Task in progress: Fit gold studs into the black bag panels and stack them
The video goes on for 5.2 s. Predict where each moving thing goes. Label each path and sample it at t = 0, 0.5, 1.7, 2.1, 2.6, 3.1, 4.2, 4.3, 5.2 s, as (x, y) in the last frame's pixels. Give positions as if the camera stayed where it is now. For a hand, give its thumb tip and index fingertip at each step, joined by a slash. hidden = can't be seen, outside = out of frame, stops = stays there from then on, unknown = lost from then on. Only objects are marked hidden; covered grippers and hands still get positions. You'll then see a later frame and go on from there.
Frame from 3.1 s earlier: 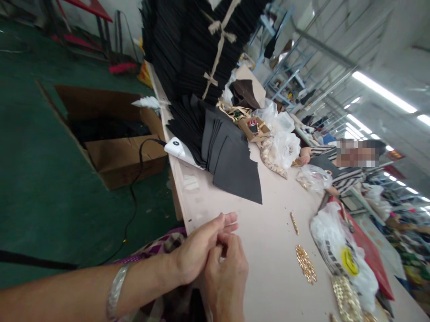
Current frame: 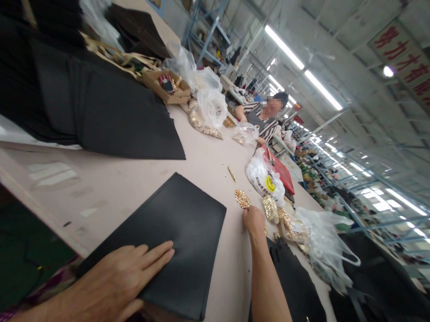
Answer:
black leather bag panel: (171, 240) (170, 246) (164, 231) (169, 233) (193, 263) (299, 305) hidden hidden hidden
black leather bag panel: (128, 118) (128, 118) (128, 118) (128, 118) (128, 118) (128, 118) (128, 118) (128, 118) (122, 242)
small gold stud: (245, 207) hidden (170, 248) (170, 251) (190, 268) (295, 295) hidden hidden hidden
left hand: (122, 294)/(173, 257) (146, 306)/(172, 259) (142, 286)/(169, 263) (138, 284)/(169, 265) (159, 310)/(182, 291) (164, 252)/(186, 260) (56, 202)/(113, 201) (36, 197)/(96, 198) (77, 239)/(89, 236)

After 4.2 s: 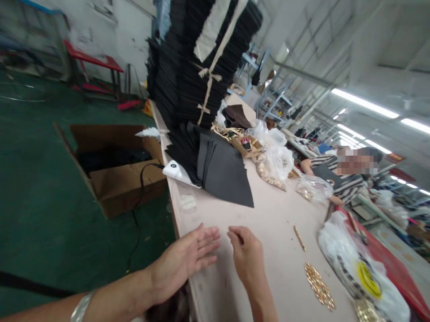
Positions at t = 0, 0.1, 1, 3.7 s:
black leather bag panel: (228, 174) (228, 174) (216, 271) (253, 302)
left hand: (204, 224)/(221, 232) (196, 217)/(212, 225) (204, 255)/(206, 255) outside
right hand: (232, 234)/(227, 232) (233, 207)/(229, 207) (224, 278)/(222, 275) (327, 316)/outside

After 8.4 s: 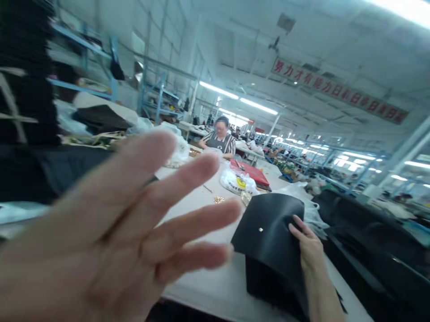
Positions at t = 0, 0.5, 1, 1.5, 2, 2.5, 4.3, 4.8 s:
black leather bag panel: (270, 234) (296, 258) (292, 250) (288, 248) (283, 246) (282, 246) (266, 226) (287, 264)
stack of studded black panels: (272, 295) (295, 262) (287, 255) (283, 246) (276, 241) (278, 240) (265, 223) (283, 264)
small gold stud: (261, 230) (284, 243) (281, 237) (281, 237) (280, 237) (280, 244) hidden (280, 250)
left hand: (168, 226)/(185, 206) (275, 247)/(260, 242) (270, 226)/(262, 221) (257, 223)/(249, 225) (262, 224)/(262, 225) (258, 229)/(256, 224) (258, 236)/(252, 233) (267, 237)/(261, 238)
right hand: (297, 225)/(302, 221) (327, 260)/(325, 262) (309, 253)/(313, 255) (288, 221)/(287, 222) (279, 218)/(281, 227) (281, 217)/(281, 223) unknown

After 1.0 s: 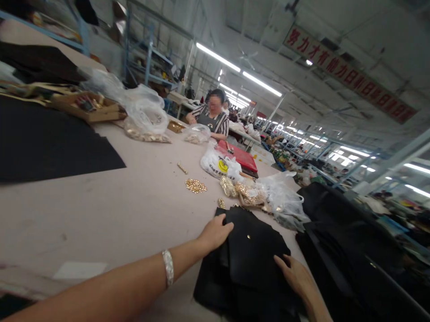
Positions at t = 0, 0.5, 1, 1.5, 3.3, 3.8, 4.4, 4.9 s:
black leather bag panel: (257, 255) (254, 251) (248, 248) (246, 248) (230, 225) (247, 273) (245, 275) (253, 278)
stack of studded black panels: (245, 267) (244, 254) (237, 246) (239, 246) (225, 224) (238, 278) (241, 276) (247, 284)
small gold stud: (249, 237) (248, 236) (247, 238) (244, 246) hidden (242, 254) (247, 252) (255, 254)
left hand: (232, 226)/(227, 218) (218, 221)/(211, 220) (224, 223)/(226, 223) (218, 229)/(220, 220) (215, 238)/(212, 231) (225, 241)/(220, 240) (238, 246)/(234, 239) (246, 238)/(240, 247)
right hand: (277, 257)/(283, 257) (263, 217)/(263, 217) (253, 212)/(255, 223) (255, 212)/(255, 218) unknown

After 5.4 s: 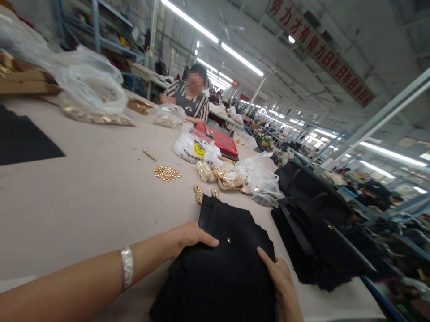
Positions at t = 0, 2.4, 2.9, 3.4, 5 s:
black leather bag panel: (227, 259) hidden (203, 239) (209, 228) (94, 246)
stack of studded black panels: (218, 267) (166, 240) (211, 229) (216, 213) (69, 269)
small gold stud: (228, 241) hidden (185, 236) (183, 220) (98, 215)
left hand: (218, 246)/(219, 242) (124, 233)/(161, 227) (153, 238)/(163, 227) (141, 220)/(152, 202) (75, 209)/(97, 205)

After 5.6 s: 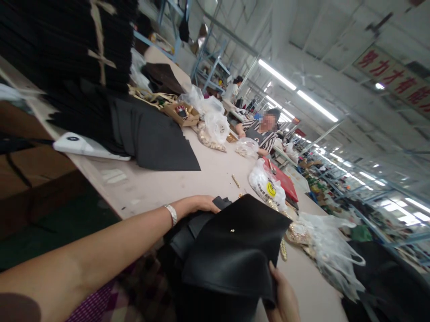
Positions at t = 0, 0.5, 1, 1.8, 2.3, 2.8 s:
stack of studded black panels: (202, 264) (210, 260) (217, 265) (240, 211) (232, 224) (232, 256)
black leather bag panel: (236, 246) (224, 250) (229, 257) (245, 211) (237, 226) (239, 252)
left hand: (221, 218)/(222, 215) (226, 206)/(223, 214) (220, 227)/(225, 218) (229, 226)/(246, 212) (236, 218)/(244, 206) (206, 239)/(191, 221)
right hand: (269, 259)/(264, 262) (267, 297)/(271, 294) unknown

